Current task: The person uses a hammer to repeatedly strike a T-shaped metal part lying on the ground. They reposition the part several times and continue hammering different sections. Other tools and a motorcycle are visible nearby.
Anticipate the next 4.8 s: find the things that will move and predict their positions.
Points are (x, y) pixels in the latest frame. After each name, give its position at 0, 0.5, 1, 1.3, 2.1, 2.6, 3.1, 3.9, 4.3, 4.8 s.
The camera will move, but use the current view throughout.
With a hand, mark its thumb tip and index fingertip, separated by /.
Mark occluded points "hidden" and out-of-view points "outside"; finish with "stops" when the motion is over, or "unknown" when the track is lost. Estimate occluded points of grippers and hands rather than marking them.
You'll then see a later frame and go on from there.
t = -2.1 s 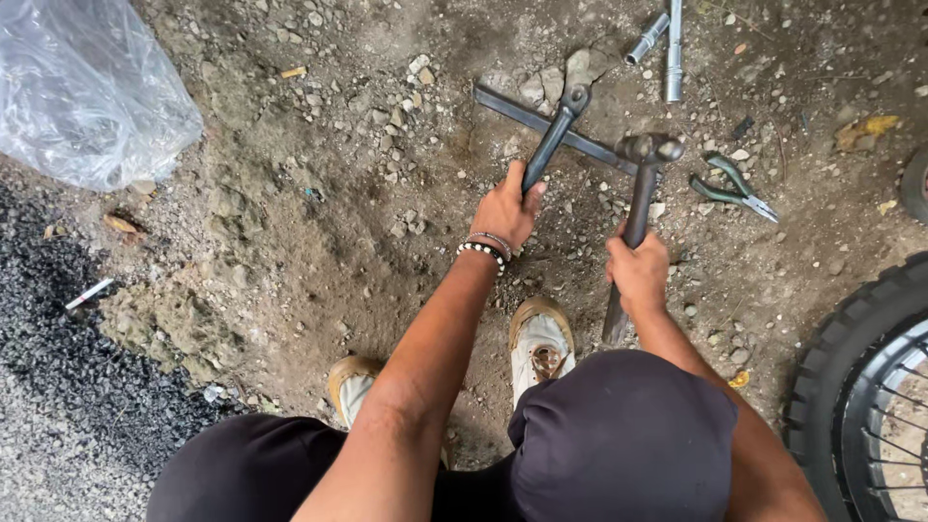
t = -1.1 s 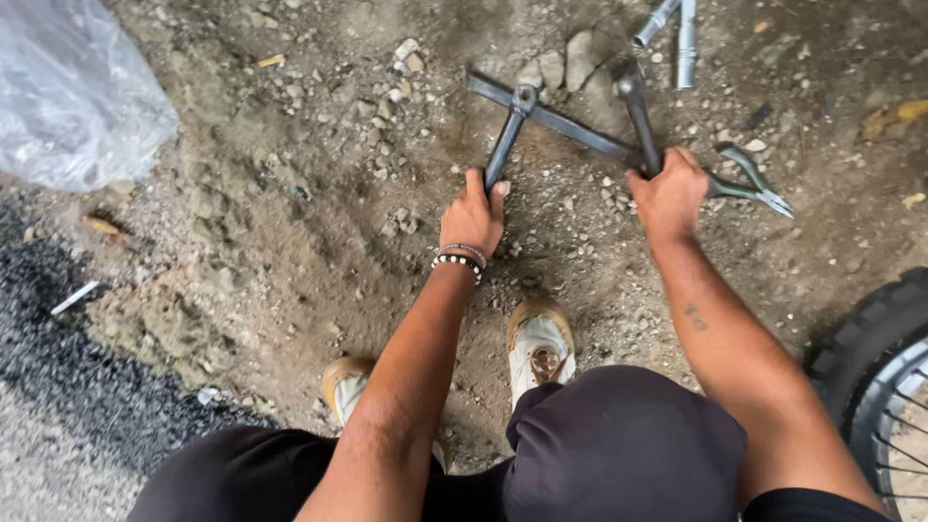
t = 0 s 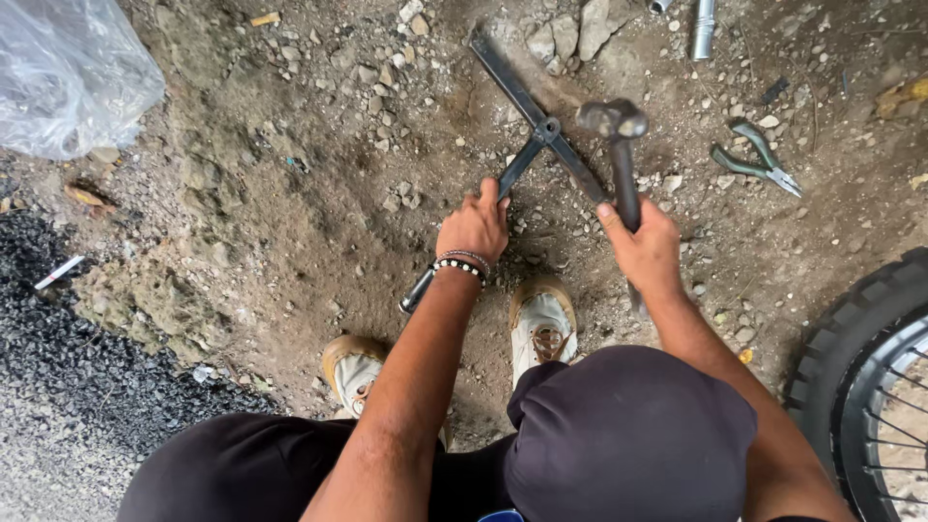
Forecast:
ball-peen hammer: (626, 193) (590, 196) (848, 192) (600, 180) (665, 242) stops
black metal rod with eye end: (483, 212) (466, 203) (460, 195) (461, 196) (627, 74) outside outside outside outside outside
left hand: (503, 197)/(487, 200) (489, 188)/(476, 188) (479, 185)/(471, 182) (497, 174)/(482, 150) (635, 91)/(653, 51) outside outside outside outside outside
right hand: (604, 209)/(614, 219) (577, 213)/(591, 210) (741, 178)/(734, 177) (584, 192)/(596, 213) (681, 183)/(703, 159) (883, 56)/(834, 57) outside outside outside outside

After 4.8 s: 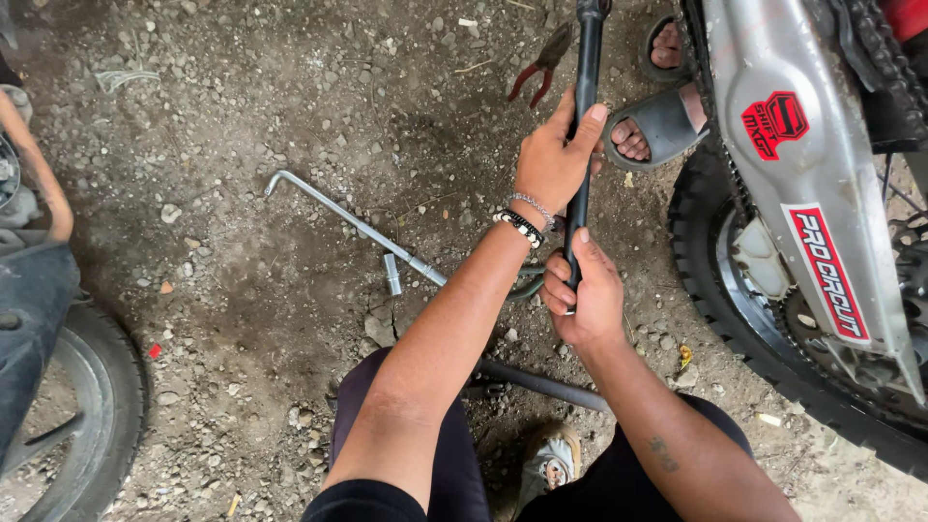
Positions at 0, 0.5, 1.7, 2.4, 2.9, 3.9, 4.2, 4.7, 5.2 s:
ball-peen hammer: (534, 381) (534, 381) (534, 381) (534, 381) (534, 381) (534, 381) (457, 363) (437, 380) outside
black metal rod with eye end: (583, 145) (589, 147) (599, 149) (594, 148) (570, 160) (390, 438) (384, 444) (380, 460) outside
flat metal bar: (370, 410) (370, 410) (370, 410) (370, 410) (370, 410) (370, 410) (370, 410) (370, 410) outside
left hand: (601, 109)/(580, 83) (611, 105)/(581, 78) (618, 109)/(581, 78) (619, 111)/(580, 77) (593, 119)/(580, 120) (391, 420)/(376, 412) (389, 421)/(378, 419) (384, 439)/(370, 435) unknown
right hand: (587, 230)/(572, 242) (607, 230)/(572, 229) (615, 229)/(581, 229) (603, 226)/(582, 226) (565, 253)/(543, 259) (486, 376)/(503, 353) (470, 378)/(486, 347) (458, 374)/(455, 345) (353, 521)/outside

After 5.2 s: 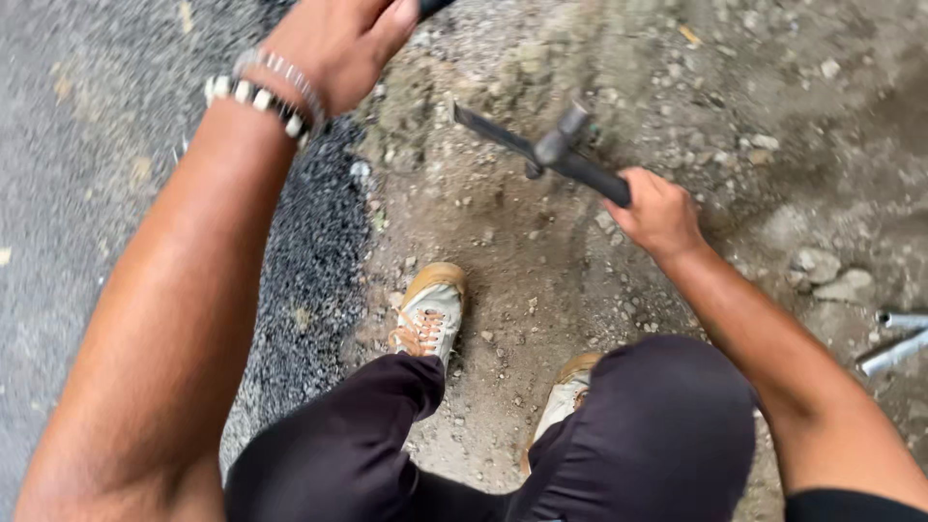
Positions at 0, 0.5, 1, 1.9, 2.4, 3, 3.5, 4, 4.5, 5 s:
ball-peen hammer: (602, 178) (525, 96) (566, 155) (535, 156) (507, 176) (504, 167) (527, 141) (533, 159) (511, 109) (525, 173)
black metal rod with eye end: (517, 228) (385, 223) (469, 191) (486, 194) (493, 194) stops
flat metal bar: (529, 149) (471, 118) stops
right hand: (609, 203)/(625, 179) (550, 128)/(568, 89) (589, 171)/(594, 154) (573, 202)/(567, 182) (549, 224)/(554, 195) (547, 192)/(563, 192) (563, 169)/(578, 171) (569, 192)/(581, 196) (563, 158)/(578, 162) (565, 202)/(579, 205)

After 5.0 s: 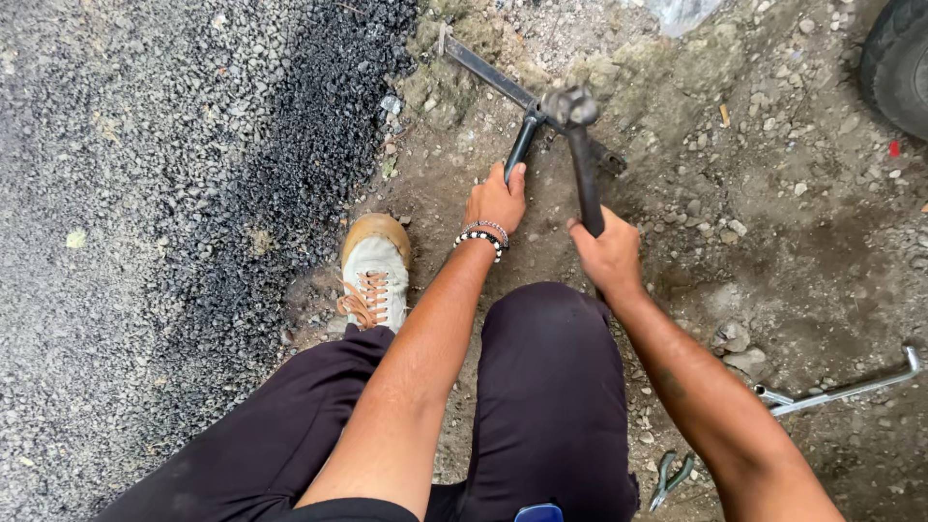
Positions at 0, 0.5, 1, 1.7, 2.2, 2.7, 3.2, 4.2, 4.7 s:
ball-peen hammer: (586, 188) (736, 158) (618, 162) (599, 197) (591, 186) (579, 187) (578, 182) (631, 206) (624, 233)
black metal rod with eye end: (503, 188) (503, 187) (504, 186) (484, 189) (489, 187) (494, 189) (501, 192) (491, 207) (477, 154)
left hand: (520, 166)/(505, 171) (521, 165)/(506, 175) (523, 162)/(503, 168) (502, 199)/(500, 134) (515, 176)/(495, 167) (515, 175)/(497, 171) (516, 182)/(497, 176) (508, 198)/(489, 194) (504, 137)/(485, 146)
right hand: (573, 221)/(583, 228) (638, 193)/(639, 197) (586, 200)/(591, 206) (574, 227)/(580, 237) (569, 218)/(579, 231) (562, 217)/(574, 225) (564, 213)/(574, 221) (602, 232)/(606, 242) (660, 184)/(669, 192)

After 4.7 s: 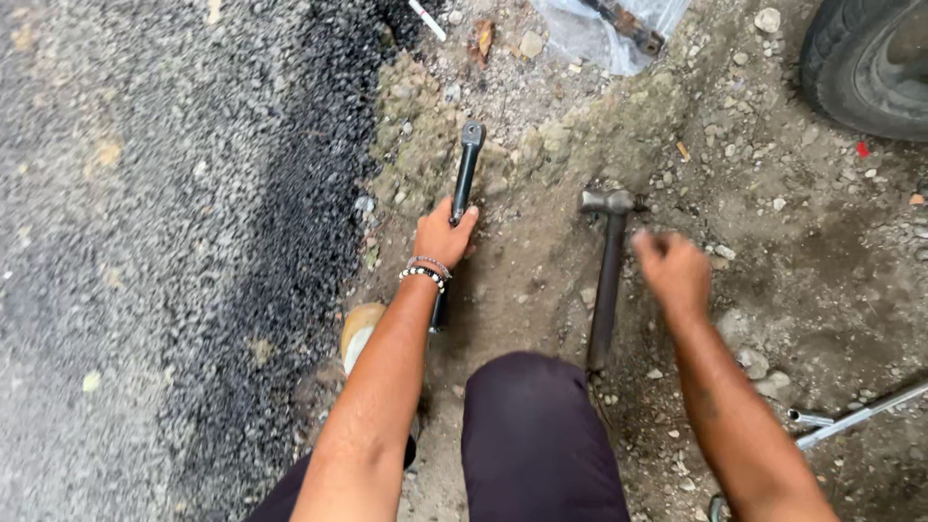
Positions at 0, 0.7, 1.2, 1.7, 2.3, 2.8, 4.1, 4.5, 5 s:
ball-peen hammer: (609, 276) (609, 276) (609, 276) (605, 263) (617, 272) (545, 285) (575, 259) (571, 282) (541, 268)
black metal rod with eye end: (454, 228) (465, 216) (399, 299) (466, 305) (479, 291) (487, 293) stops
flat metal bar: (609, 12) (596, 37) (462, 221) (474, 231) stops
clear plastic bag: (609, 32) (609, 32) (567, 104) (565, 160) stops
left hand: (475, 209)/(460, 218) (481, 210)/(469, 222) (415, 274)/(408, 283) (478, 288)/(464, 293) (488, 288)/(473, 286) (496, 282)/(481, 281) (502, 285)/(480, 282) (498, 296)/(480, 279) (495, 297)/(481, 279)
right hand: (633, 226)/(646, 230) (637, 53)/(641, 28) (542, 217)/(535, 198) (576, 235)/(602, 216) (588, 312)/(605, 294) (543, 326)/(546, 302) (556, 299)/(564, 296) (553, 317)/(560, 316) (538, 300)/(546, 294)

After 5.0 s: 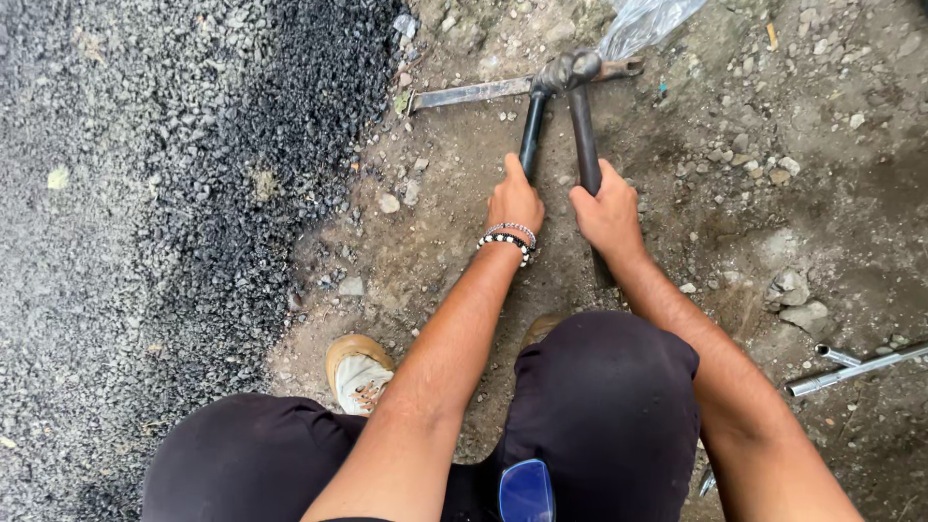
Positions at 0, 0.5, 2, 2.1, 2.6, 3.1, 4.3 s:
ball-peen hammer: (586, 157) (689, 117) (583, 138) (604, 142) (639, 190) (606, 187) (596, 72)
black metal rod with eye end: (522, 180) (524, 176) (521, 183) (521, 185) (519, 187) (500, 175) (464, 180)
left hand: (526, 188)/(513, 166) (524, 188)/(513, 167) (521, 198)/(505, 173) (522, 200)/(507, 174) (531, 190)/(511, 170) (507, 193)/(490, 142) (474, 183)/(455, 164)
right hand: (580, 186)/(589, 182) (614, 160)/(620, 150) (579, 172)/(587, 170) (588, 172)/(593, 170) (616, 216)/(619, 215) (591, 223)/(591, 221) (590, 107)/(615, 84)

